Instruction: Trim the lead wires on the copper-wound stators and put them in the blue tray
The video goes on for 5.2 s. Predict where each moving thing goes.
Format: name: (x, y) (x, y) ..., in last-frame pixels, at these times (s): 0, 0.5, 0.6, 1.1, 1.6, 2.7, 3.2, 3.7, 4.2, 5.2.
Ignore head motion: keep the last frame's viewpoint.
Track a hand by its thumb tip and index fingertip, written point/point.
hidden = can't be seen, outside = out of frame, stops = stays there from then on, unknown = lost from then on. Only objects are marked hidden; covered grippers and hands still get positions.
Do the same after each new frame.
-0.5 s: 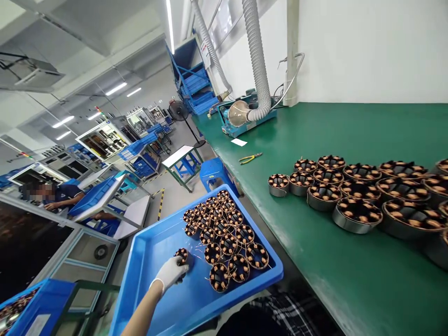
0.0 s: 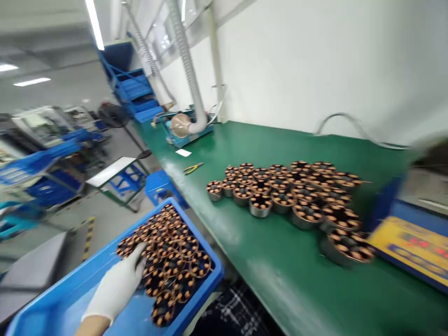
copper-wound stator: (260, 204) (264, 203) (276, 230) (336, 328) (335, 331) outside outside outside outside outside
left hand: (145, 259)/(149, 247) (278, 215)/(270, 215) (278, 238)/(278, 237) outside outside outside outside outside outside (407, 323)/(396, 313)

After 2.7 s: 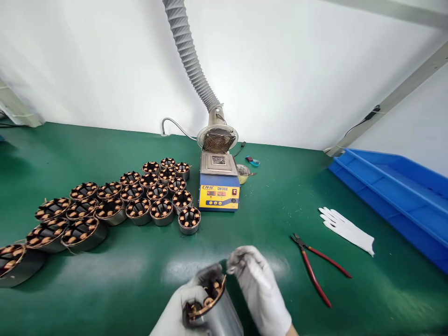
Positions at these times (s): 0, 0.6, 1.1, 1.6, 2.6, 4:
copper-wound stator: (211, 304) (217, 286) (222, 288) (223, 284) (204, 289) (202, 290)
left hand: (207, 304)/(217, 281) (219, 274)/(222, 266) (214, 325)/(215, 255) (222, 313)/(222, 258) (205, 255)/(207, 248) (187, 251)/(188, 253)
right hand: (251, 257)/(242, 251) (223, 275)/(207, 262) (215, 297)/(216, 266) (214, 303)/(217, 266) (184, 307)/(212, 264) (189, 311)/(209, 257)

